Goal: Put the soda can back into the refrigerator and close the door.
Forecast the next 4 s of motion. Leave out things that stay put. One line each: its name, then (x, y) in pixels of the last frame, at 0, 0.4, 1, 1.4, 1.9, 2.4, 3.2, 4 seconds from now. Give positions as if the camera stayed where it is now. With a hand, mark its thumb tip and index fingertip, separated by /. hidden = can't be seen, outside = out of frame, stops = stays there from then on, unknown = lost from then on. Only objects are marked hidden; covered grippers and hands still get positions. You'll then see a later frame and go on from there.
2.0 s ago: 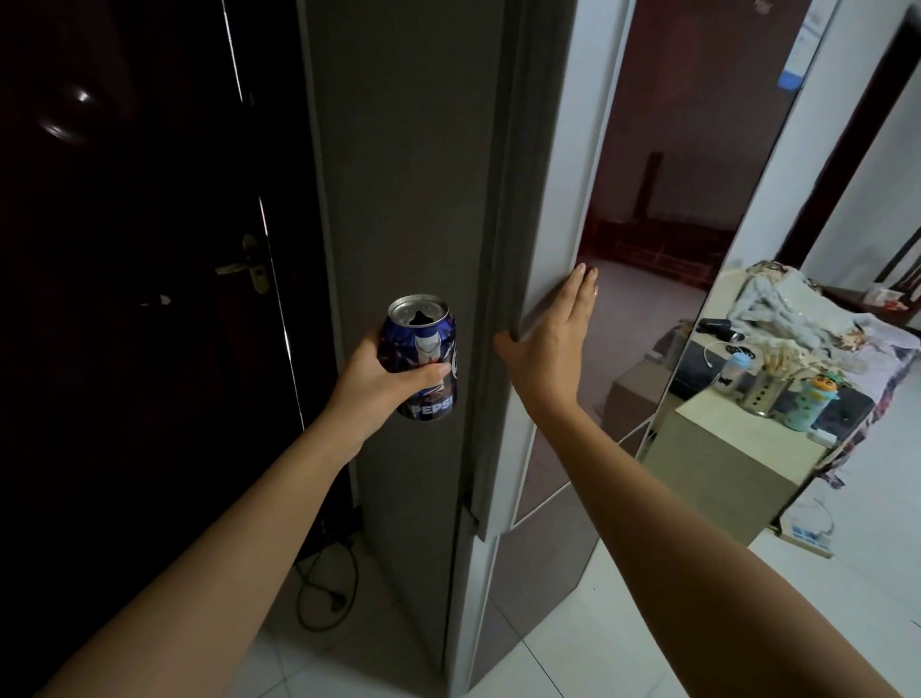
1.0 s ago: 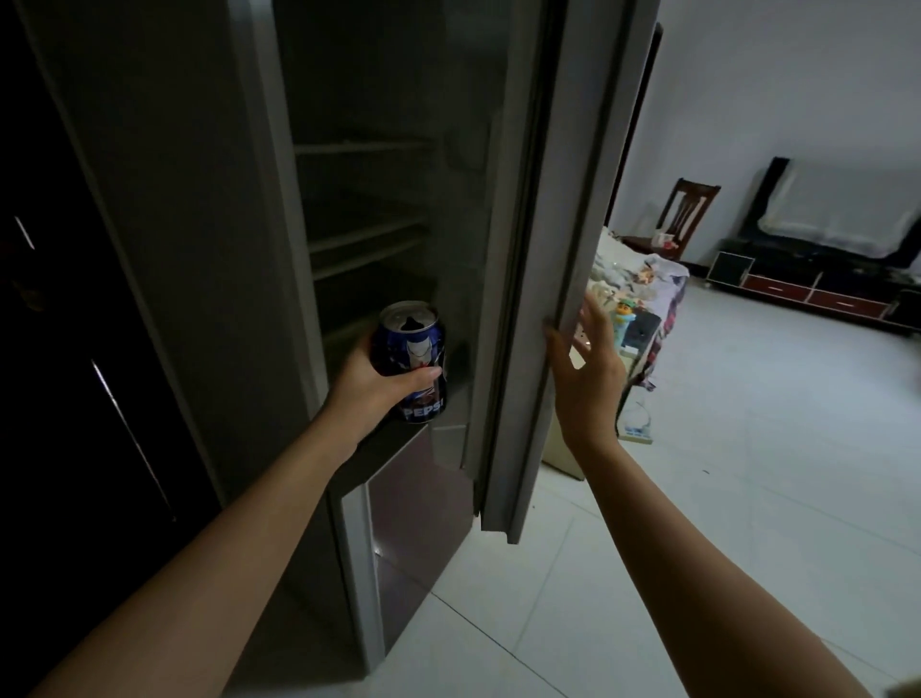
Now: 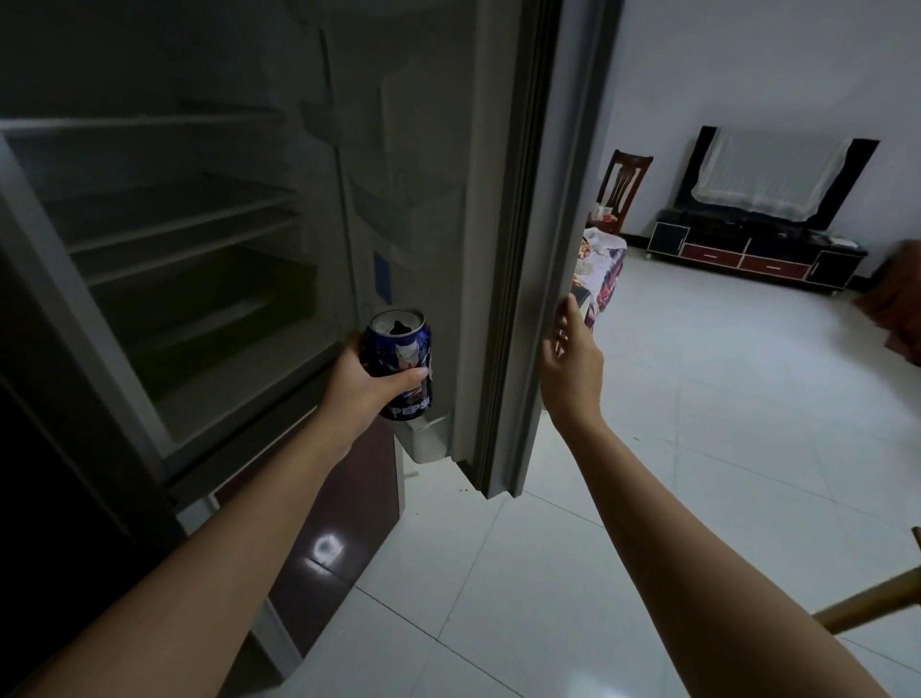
blue Pepsi can: (397, 364) (404, 351) (429, 383) (433, 394) (429, 395) (419, 394) hidden hidden
dark red upper refrigerator door: (475, 237) (471, 250) (476, 256) (477, 261) (473, 259) (464, 251) (372, 231) (246, 191)
left hand: (425, 374)/(392, 332) (430, 362)/(395, 328) (451, 397)/(428, 383) (452, 403)/(422, 382) (448, 408)/(420, 385) (412, 359)/(397, 324) (369, 391)/(330, 314) (213, 419)/(172, 343)
right hand: (545, 338)/(568, 293) (542, 348)/(570, 293) (538, 346)/(574, 300) (539, 345)/(575, 301) (534, 348)/(570, 300) (531, 348)/(550, 302) (436, 356)/(416, 281) (258, 339)/(215, 252)

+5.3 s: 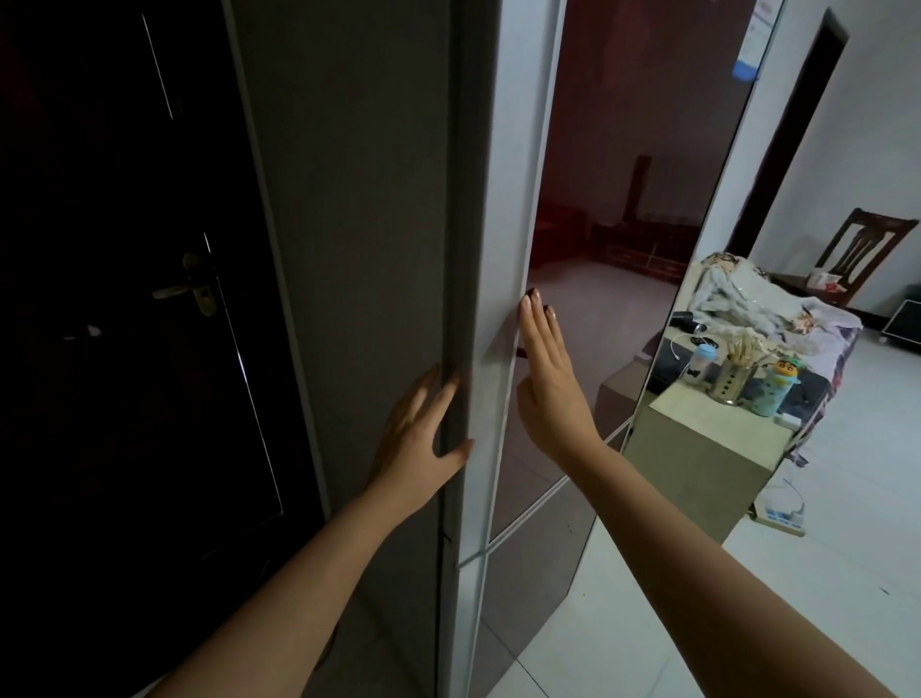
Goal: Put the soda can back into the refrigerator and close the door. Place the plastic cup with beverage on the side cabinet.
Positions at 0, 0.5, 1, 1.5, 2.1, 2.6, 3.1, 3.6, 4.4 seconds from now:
dark red upper refrigerator door: (612, 237) (631, 286) (631, 286) (631, 286) hidden hidden hidden hidden hidden
left hand: (476, 436)/(457, 365) (477, 446)/(461, 381) (654, 578)/(614, 489) (920, 663)/(871, 577) outside unknown
right hand: (535, 377)/(530, 299) (578, 405)/(570, 334) (810, 590)/(805, 503) outside unknown

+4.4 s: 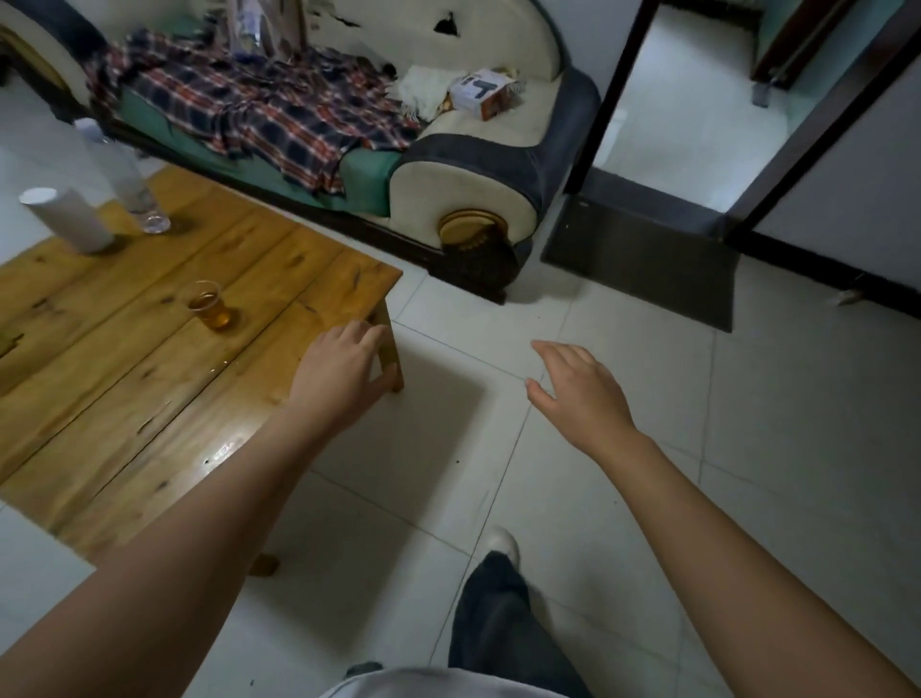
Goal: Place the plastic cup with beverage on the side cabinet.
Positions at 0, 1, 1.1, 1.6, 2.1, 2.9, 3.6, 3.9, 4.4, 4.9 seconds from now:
clear plastic cup of amber drink: (209, 305) (209, 305) (209, 305) (209, 305) (209, 305) (206, 304) (156, 226) (129, 188) (96, 273) (10, 543)
left hand: (396, 366)/(388, 323) (204, 293)/(160, 276) (195, 293)/(150, 277) (180, 283)/(132, 279) (201, 316)/(170, 316) (213, 331)/(187, 310) (175, 280)/(153, 264) (150, 245)/(128, 223) (133, 326)/(100, 304) (84, 591)/(37, 583)
right hand: (528, 374)/(534, 334) (305, 237)/(285, 210) (294, 233)/(274, 207) (253, 224)/(230, 198) (235, 282)/(220, 254) (212, 314)/(196, 287) (163, 235)/(142, 202) (143, 199)/(109, 157) (119, 280)/(63, 245) (56, 545)/outside

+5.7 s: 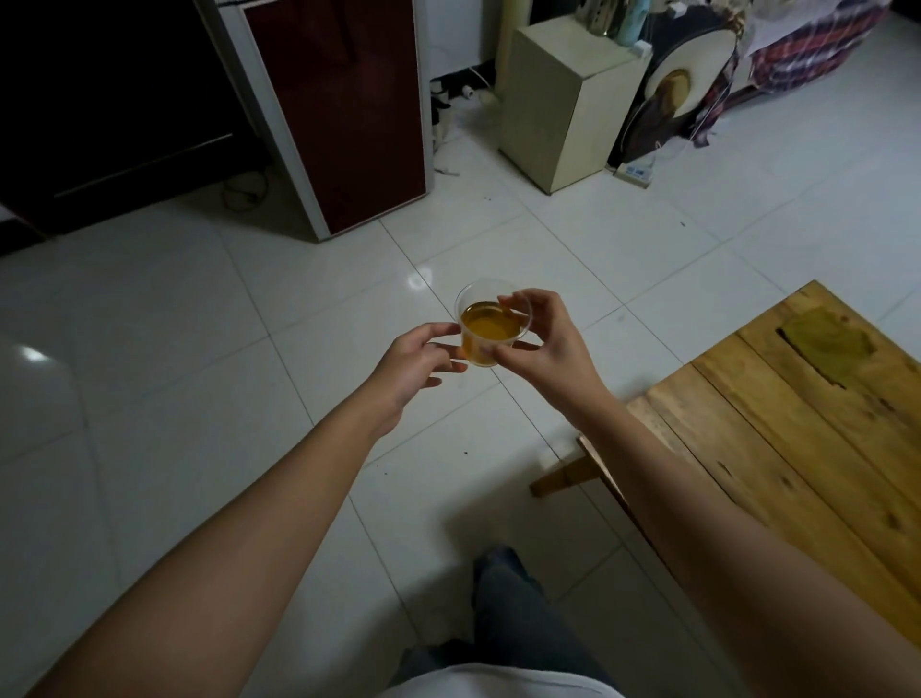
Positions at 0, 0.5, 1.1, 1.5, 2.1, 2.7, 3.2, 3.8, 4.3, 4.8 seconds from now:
clear plastic cup of amber drink: (491, 322) (505, 162) (505, 20) outside outside outside outside (596, 13) (592, 26) (591, 28)
left hand: (448, 354)/(464, 328) (472, 193)/(483, 178) (475, 59)/(489, 47) outside outside outside outside (581, 34)/(590, 30) (579, 45)/(589, 38) (574, 48)/(583, 46)
right hand: (480, 345)/(512, 296) (494, 175)/(522, 146) (493, 28)/(519, 11) outside outside outside outside (587, 23)/(604, 17) (583, 36)/(600, 32) (584, 38)/(601, 36)

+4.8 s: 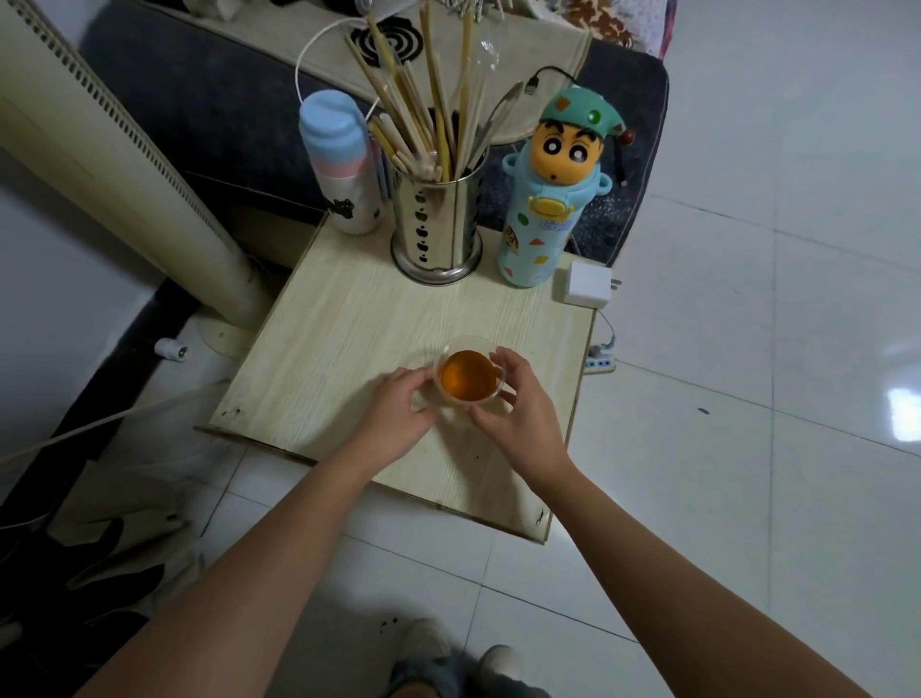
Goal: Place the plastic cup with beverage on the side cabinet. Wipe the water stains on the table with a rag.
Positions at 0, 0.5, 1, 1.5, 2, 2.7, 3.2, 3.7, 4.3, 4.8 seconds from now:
left hand: (430, 409)/(444, 371) (444, 346)/(449, 263) unknown
right hand: (458, 406)/(493, 348) (628, 374)/(638, 289) unknown

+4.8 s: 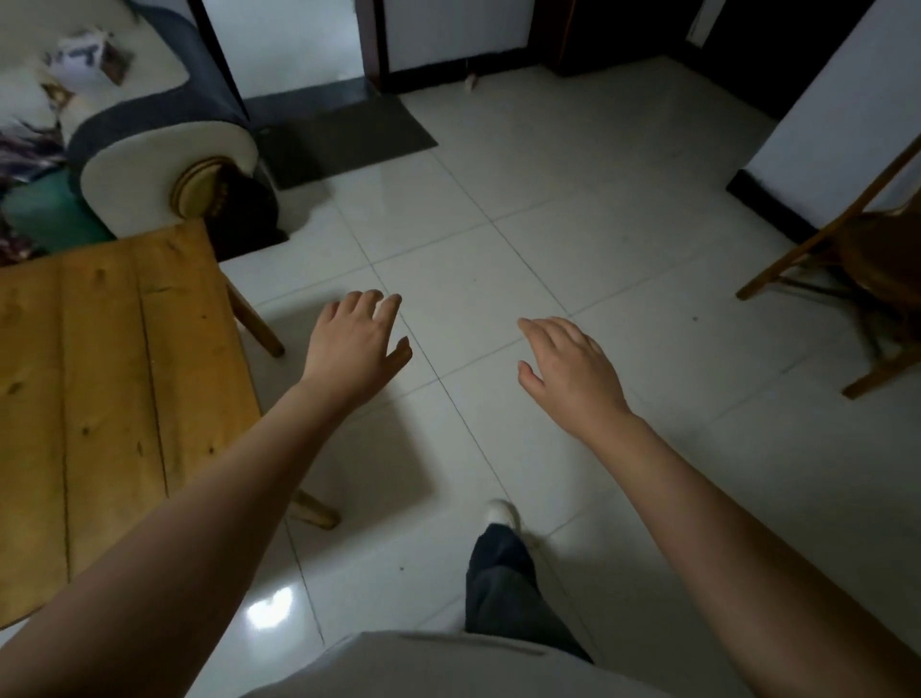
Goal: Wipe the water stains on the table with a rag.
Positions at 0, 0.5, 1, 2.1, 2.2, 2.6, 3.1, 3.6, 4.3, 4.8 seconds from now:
left hand: (407, 337)/(393, 292) (390, 212)/(363, 184) (265, 172)/(232, 150) (26, 237)/outside (32, 243)/outside (21, 268)/outside (13, 389)/outside outside outside outside
right hand: (525, 361)/(526, 320) (485, 207)/(473, 179) (347, 142)/(329, 121) (55, 170)/(3, 173) (50, 175)/outside (19, 200)/outside (25, 325)/outside outside outside outside

